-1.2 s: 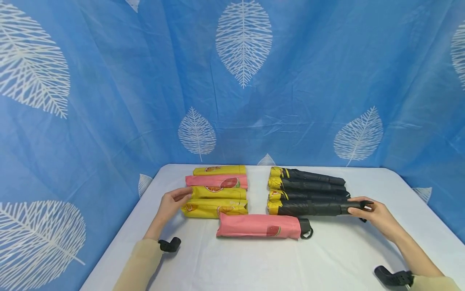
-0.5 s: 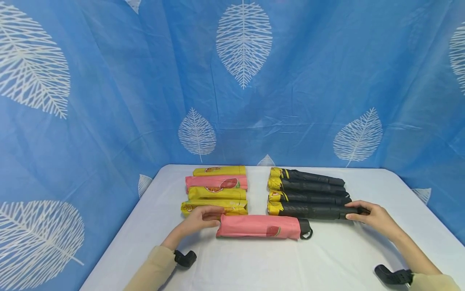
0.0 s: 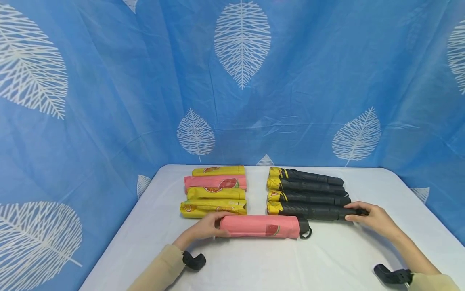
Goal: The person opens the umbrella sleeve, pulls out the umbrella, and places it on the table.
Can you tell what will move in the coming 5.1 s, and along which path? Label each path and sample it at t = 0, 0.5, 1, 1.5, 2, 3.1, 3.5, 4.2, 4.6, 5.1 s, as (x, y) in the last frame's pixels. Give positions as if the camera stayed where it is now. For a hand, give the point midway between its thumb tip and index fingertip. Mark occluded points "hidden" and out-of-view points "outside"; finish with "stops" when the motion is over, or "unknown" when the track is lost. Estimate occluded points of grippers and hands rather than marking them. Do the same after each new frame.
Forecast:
pink watermelon-print umbrella sleeve: (258, 226) (258, 227) (257, 226) (255, 209) (257, 207) (245, 205) (239, 205) (225, 211) (217, 217) (216, 223)
black folded umbrella with pink tip: (264, 227) (264, 227) (263, 226) (264, 208) (266, 206) (285, 204) (290, 206) (308, 213) (312, 218) (314, 221)
left hand: (236, 225) (239, 228) (235, 225) (230, 212) (229, 210) (211, 201) (206, 201) (193, 206) (189, 210) (187, 215)
right hand: (347, 212) (347, 212) (352, 202) (315, 203) (307, 202) (329, 201) (335, 202) (353, 210) (357, 215) (359, 218)

